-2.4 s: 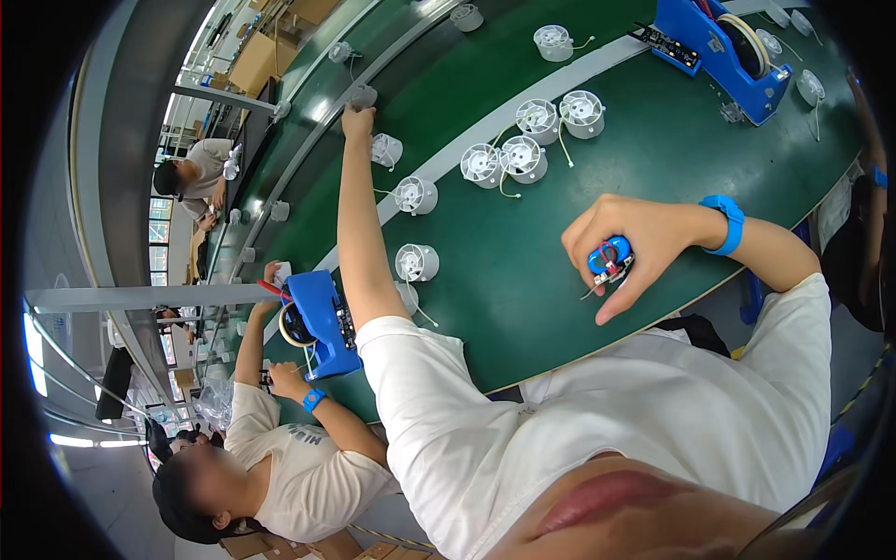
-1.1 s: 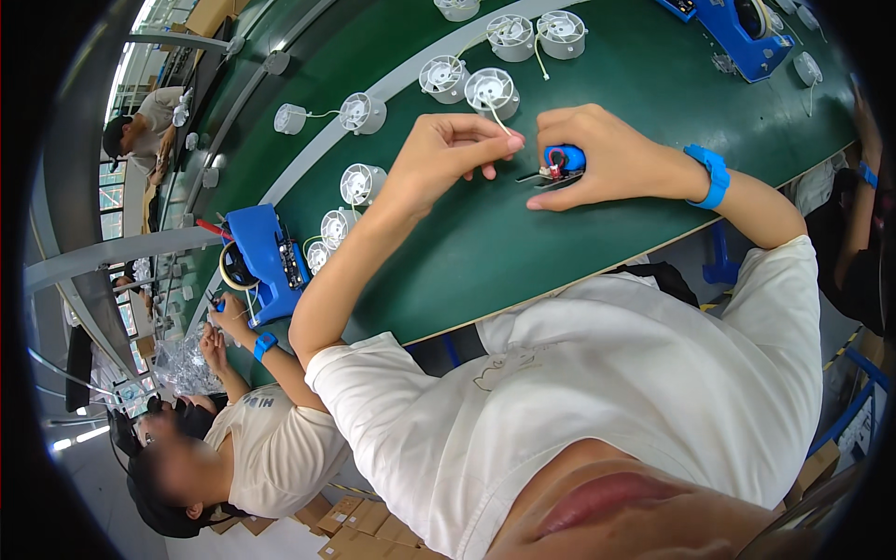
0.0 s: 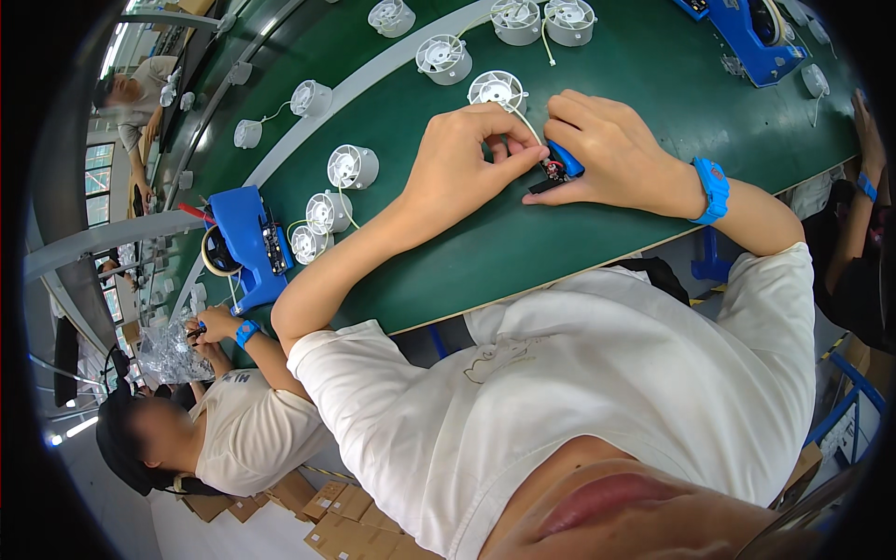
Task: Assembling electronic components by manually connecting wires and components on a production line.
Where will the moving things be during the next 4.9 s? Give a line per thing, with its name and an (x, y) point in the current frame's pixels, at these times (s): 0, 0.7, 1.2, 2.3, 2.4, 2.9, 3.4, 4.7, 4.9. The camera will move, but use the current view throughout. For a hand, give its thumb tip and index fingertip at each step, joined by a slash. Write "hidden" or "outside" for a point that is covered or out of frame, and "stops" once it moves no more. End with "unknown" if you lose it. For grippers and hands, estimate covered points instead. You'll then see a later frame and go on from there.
blue battery pack with circuit board: (560, 162) hidden hidden (526, 94) (523, 94) (694, 99) (696, 133) (686, 157) (744, 163)
white round fan with wire: (497, 95) (499, 97) (500, 94) (490, 98) (486, 99) (597, 112) (612, 122) (601, 147) (641, 118)
white round fan with wire: (444, 59) (444, 59) (444, 59) (451, 65) (449, 66) (424, 117) (432, 123) (418, 123) (415, 123)
left hand: (536, 157)/(525, 149) (540, 152)/(532, 144) (545, 152)/(538, 143) (465, 88)/(453, 44) (463, 87)/(452, 43) (428, 138)/(423, 92) (450, 139)/(432, 95) (487, 149)/(428, 37) (529, 198)/outside

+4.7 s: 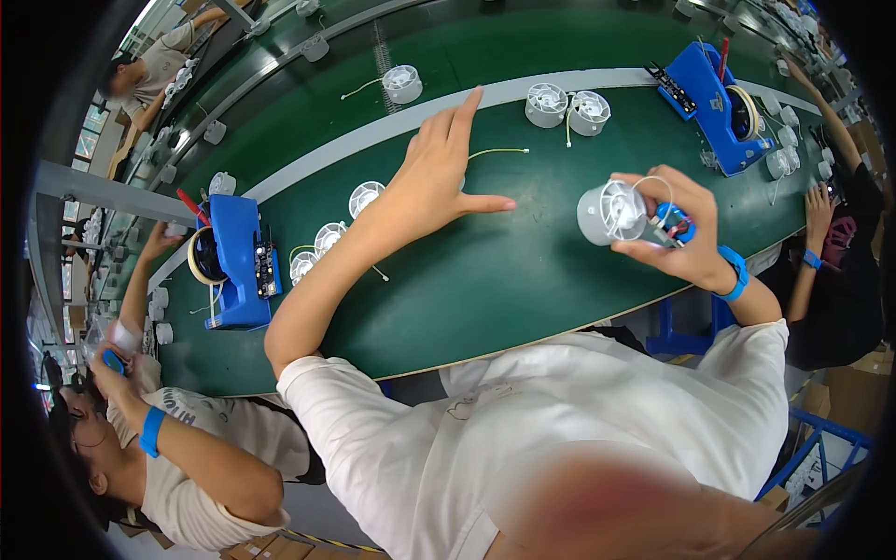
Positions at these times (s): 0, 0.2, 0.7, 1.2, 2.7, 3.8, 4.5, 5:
blue battery pack with circuit board: (672, 224) (717, 224) (644, 210) (665, 177) (646, 223) hidden (636, 238) (641, 234)
white round fan with wire: (612, 213) (659, 194) (606, 208) (588, 124) (379, 26) (338, 34) (315, 46) (297, 61)
left hand: (503, 209)/(475, 99) (551, 250)/(538, 62) (579, 253)/(588, 108) (556, 188)/(557, 115) (383, 28)/(347, 32) (324, 28)/(318, 36) (289, 43)/(314, 42) (281, 54)/(299, 56)
right hand: (653, 244)/(661, 173) (628, 251)/(631, 179) (596, 235)/(592, 174) (642, 227)/(629, 198) (642, 279)/(635, 261) unknown

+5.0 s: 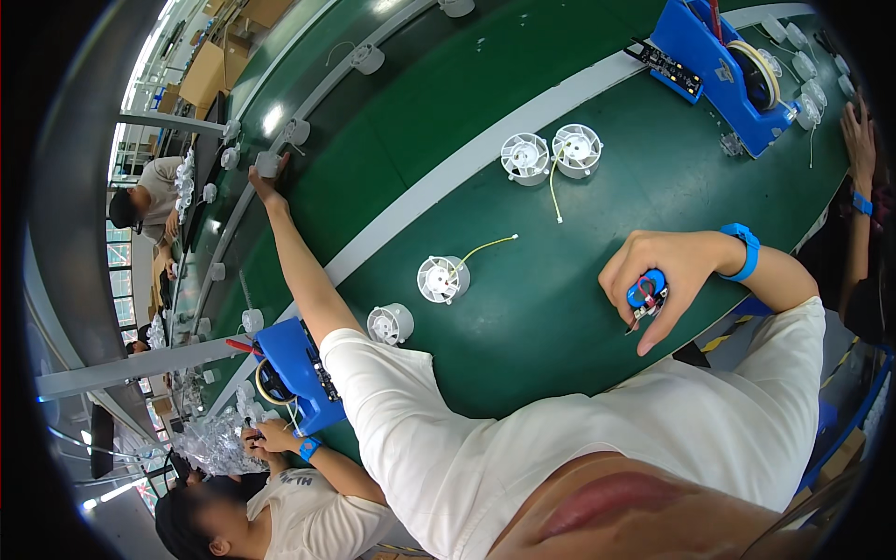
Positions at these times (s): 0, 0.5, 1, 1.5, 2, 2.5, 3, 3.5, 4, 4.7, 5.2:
blue battery pack with circuit board: (645, 293) (646, 296) (646, 296) (641, 299) (631, 279) (628, 272) (615, 285) (616, 285) (619, 284) (614, 292) (613, 290)
white round fan with wire: (266, 164) (267, 183) (266, 198) (254, 215) (277, 264) (277, 264) (277, 264) (277, 264) (277, 264) (277, 264) hidden
white round fan with wire: (442, 279) (442, 279) (442, 279) (442, 279) (442, 279) hidden hidden hidden (538, 246) stops
left hand: (248, 164)/(267, 151) (252, 181)/(261, 177) (263, 190)/(259, 187) (244, 213)/(233, 223) (489, 215)/(468, 214) (552, 266)/(546, 282) (560, 274)/(563, 252) (557, 256)/(554, 240) (583, 280)/(584, 274) (596, 287)/(591, 276) (601, 284)/(600, 270)
right hand: (644, 352)/(641, 327) (647, 356)/(641, 330) (646, 355)/(639, 330) (644, 357)/(636, 333) (620, 339)/(622, 315) (610, 326)/(618, 296) (602, 325)/(615, 277) (606, 324)/(618, 275) (604, 315)/(624, 262) (606, 318)/(616, 265) (605, 313)/(616, 269)

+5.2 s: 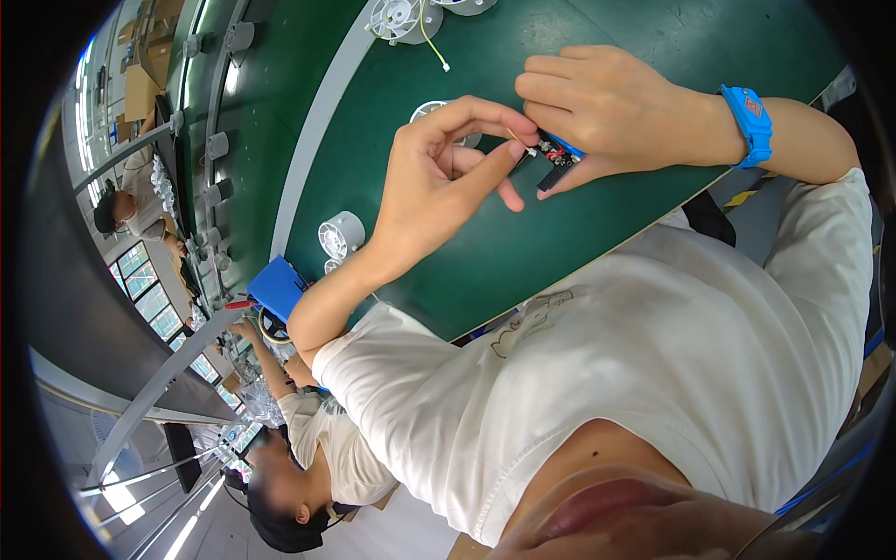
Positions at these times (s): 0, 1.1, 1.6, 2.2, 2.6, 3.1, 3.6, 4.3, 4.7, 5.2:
blue battery pack with circuit board: (557, 151) (558, 154) (559, 152) (570, 153) (567, 187) (555, 139) (501, 112) (585, 101) (789, 117) (751, 363)
white round fan with wire: (437, 119) (464, 110) (454, 114) (441, 120) (456, 126) (467, 124) (469, 136) (541, 189) (831, 320) (619, 280)
left hand: (522, 149)/(521, 131) (532, 142)/(481, 99) (531, 140)/(478, 94) (546, 148)/(508, 120) (541, 192)/(526, 184) (465, 531)/(453, 543) (473, 537)/(463, 525) (458, 524)/(434, 494) (458, 533)/(437, 499) (450, 534)/(428, 497)
right hand: (554, 180)/(553, 125) (565, 181)/(562, 118) (563, 180)/(561, 117) (565, 184)/(565, 114) (562, 211)/(553, 147) (543, 166)/(536, 109) (497, 173)/(455, 104) (592, 242)/(516, 107) (612, 266)/(523, 123) (625, 325)/(557, 255)

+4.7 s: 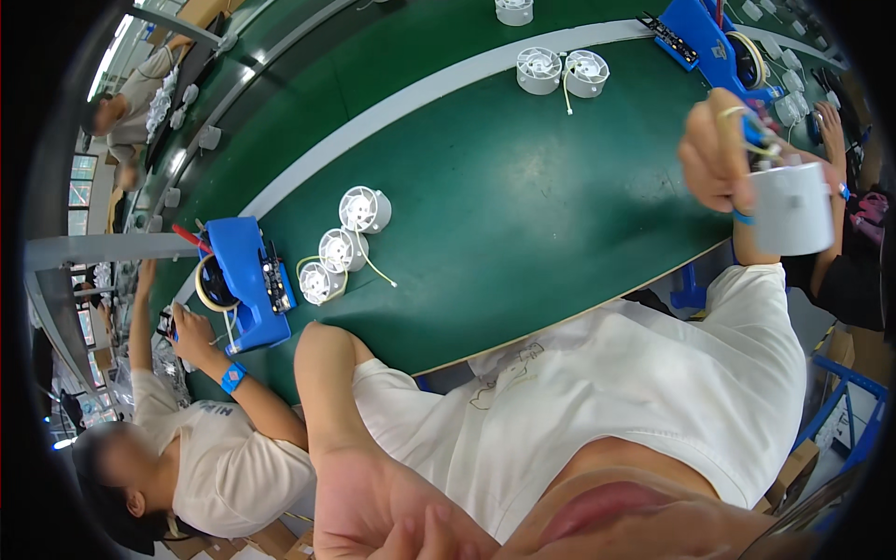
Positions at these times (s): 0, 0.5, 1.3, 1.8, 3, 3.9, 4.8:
blue battery pack with circuit board: (756, 137) (769, 210) (799, 209) (737, 250) (620, 179) (672, 173) (642, 213)
white round fan with wire: (788, 209) (696, 207) (743, 210) (669, 257) (575, 194) (548, 101) outside
white round fan with wire: (514, 10) (514, 10) (514, 10) (410, 54) (440, 163) stops
left hand: outside/(448, 524) outside/(445, 515) (535, 268)/(511, 250) (427, 61)/(415, 38) (552, 236)/(531, 89) (512, 143)/(503, 82) (429, 4)/outside
right hand: (676, 229)/(641, 141) (681, 274)/(681, 180) (661, 269)/(673, 162) (643, 290)/(636, 189) (584, 219)/(581, 152) (695, 245)/(654, 219) (646, 284)/(639, 257)

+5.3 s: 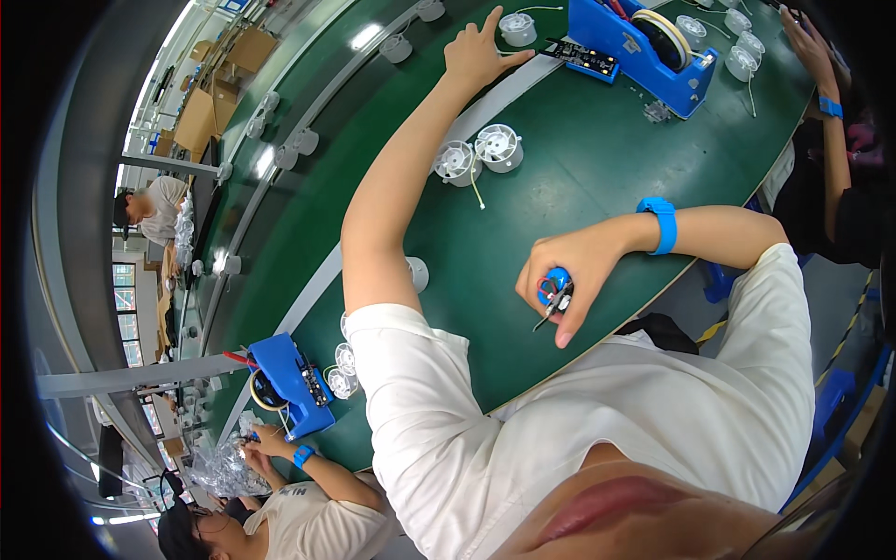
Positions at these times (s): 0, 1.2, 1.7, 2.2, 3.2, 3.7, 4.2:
blue battery pack with circuit board: (556, 290) (568, 321) (537, 315) (524, 327) (517, 328) (524, 327) (530, 332)
white round fan with wire: (518, 28) (473, 278) (475, 268) stops
left hand: (532, 58)/(497, 15) (484, 296)/(473, 256) (466, 324)/(472, 310) (424, 327)/(412, 324) (490, 331)/(473, 331) (498, 332)/(480, 327) (503, 347)/(495, 339)
right hand: (565, 344)/(567, 320) (573, 363)/(564, 330) (535, 351)/(532, 320) (529, 351)/(519, 321) (519, 357)/(514, 313) (524, 352)/(512, 309) (528, 356)/(518, 312)

